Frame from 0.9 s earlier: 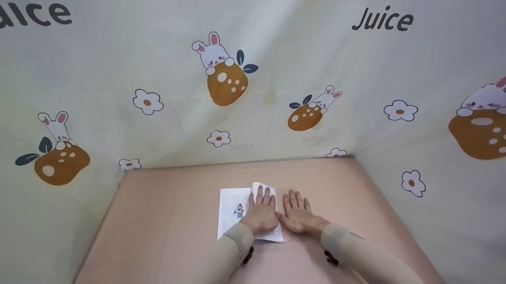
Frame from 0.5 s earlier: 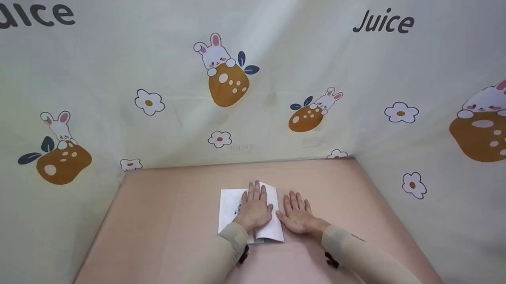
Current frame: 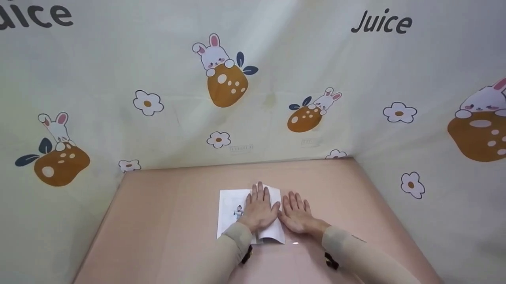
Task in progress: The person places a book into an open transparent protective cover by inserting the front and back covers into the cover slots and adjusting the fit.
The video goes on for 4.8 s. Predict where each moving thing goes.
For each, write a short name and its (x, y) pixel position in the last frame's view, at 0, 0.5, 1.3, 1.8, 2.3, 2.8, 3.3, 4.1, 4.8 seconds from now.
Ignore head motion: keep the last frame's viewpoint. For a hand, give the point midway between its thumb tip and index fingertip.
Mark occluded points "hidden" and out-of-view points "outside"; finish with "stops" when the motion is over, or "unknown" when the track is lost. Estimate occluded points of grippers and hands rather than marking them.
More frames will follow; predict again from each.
transparent plastic book cover: (291, 219) (292, 219) (299, 216) (296, 216) (297, 210) (290, 204) (270, 204) hidden hidden
left hand: (269, 197) (267, 201) (268, 205) (267, 203) (266, 197) (275, 193) (264, 191) (222, 206) (221, 210)
right hand: (278, 205) (278, 205) (298, 207) (296, 207) (291, 195) (281, 185) (265, 186) (281, 199) (283, 203)

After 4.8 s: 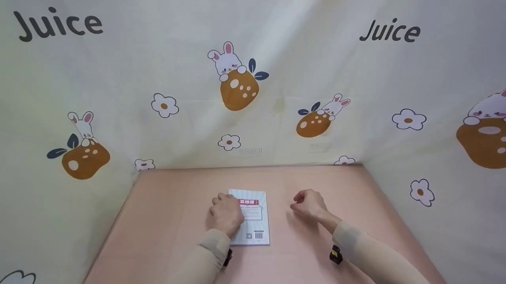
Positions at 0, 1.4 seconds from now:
white paperback book: (248, 217) (240, 209)
left hand: (229, 210) (254, 211)

